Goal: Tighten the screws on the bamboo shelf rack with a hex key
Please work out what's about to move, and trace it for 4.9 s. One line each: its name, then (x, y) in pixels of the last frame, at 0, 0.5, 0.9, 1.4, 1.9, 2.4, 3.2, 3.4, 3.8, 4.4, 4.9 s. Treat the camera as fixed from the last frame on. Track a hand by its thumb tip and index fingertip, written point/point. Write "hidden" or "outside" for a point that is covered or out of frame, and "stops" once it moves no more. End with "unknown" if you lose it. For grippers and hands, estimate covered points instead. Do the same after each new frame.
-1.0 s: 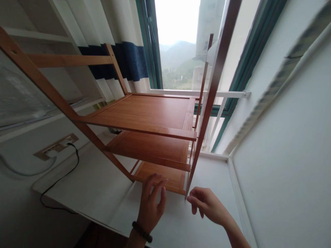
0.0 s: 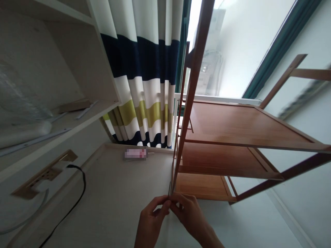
small metal hex key: (169, 198) (159, 177) (164, 170) (163, 163) (179, 167) (177, 164) (173, 135) (174, 130) (175, 130) (172, 131) (175, 130)
left hand: (169, 201)/(170, 198) (154, 181)/(157, 181) (159, 176)/(160, 175) (158, 168)/(159, 166) (174, 172)/(175, 168) (171, 170)/(172, 166) (169, 136)/(170, 137) (171, 130)/(172, 132) (172, 130)/(173, 132) (167, 134)/(168, 134) (167, 136)/(168, 134)
right hand: (169, 203)/(167, 204) (167, 186)/(167, 198) (191, 164)/(176, 163) (184, 156)/(177, 158) (200, 153)/(192, 164) (200, 160)/(190, 168) (181, 131)/(188, 123) (182, 131)/(188, 129) (183, 128)/(187, 129) (198, 150)/(195, 154) (225, 123)/(225, 135)

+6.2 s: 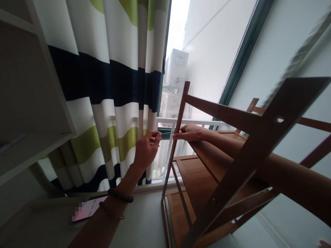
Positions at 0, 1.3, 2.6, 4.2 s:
left hand: (162, 135)/(162, 136) (163, 135)/(163, 135) (163, 135)/(162, 135) (162, 137)/(163, 143)

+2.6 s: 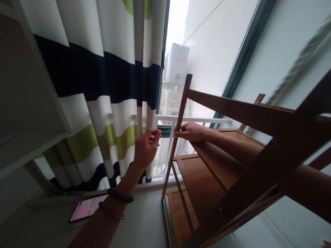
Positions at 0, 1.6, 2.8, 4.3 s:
left hand: (162, 134)/(161, 133) (161, 136)/(162, 142) (165, 137)/(168, 131) (167, 132)/(168, 131)

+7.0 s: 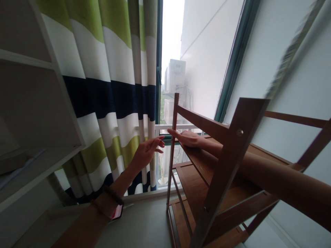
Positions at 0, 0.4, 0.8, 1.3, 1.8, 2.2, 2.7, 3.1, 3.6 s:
left hand: (161, 142)/(165, 138) (161, 140)/(165, 144) (164, 146)/(165, 144) (162, 139)/(165, 145) (162, 144)/(164, 141) (163, 145)/(164, 144) (162, 139)/(165, 143) stops

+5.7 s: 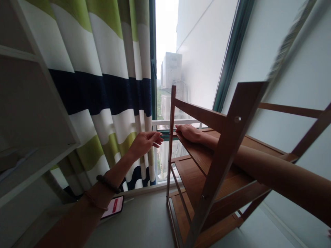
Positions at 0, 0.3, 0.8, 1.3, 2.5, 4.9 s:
left hand: (161, 134)/(164, 137) (161, 135)/(163, 135) (162, 135)/(163, 133) (157, 134)/(162, 133) (160, 141)/(162, 137) (157, 139)/(160, 138)
right hand: (177, 127)/(177, 136) (177, 131)/(177, 138) (178, 130)/(178, 137) (177, 130)/(178, 137) (183, 135)/(180, 140) (169, 123)/(174, 139)

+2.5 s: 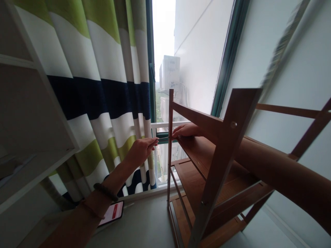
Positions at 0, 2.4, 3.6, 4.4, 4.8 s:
left hand: (159, 145)/(161, 140) (155, 143)/(159, 141) (157, 144)/(159, 141) (158, 146)/(160, 138) (158, 138)/(161, 141)
right hand: (182, 139)/(178, 144) (168, 126)/(173, 142) stops

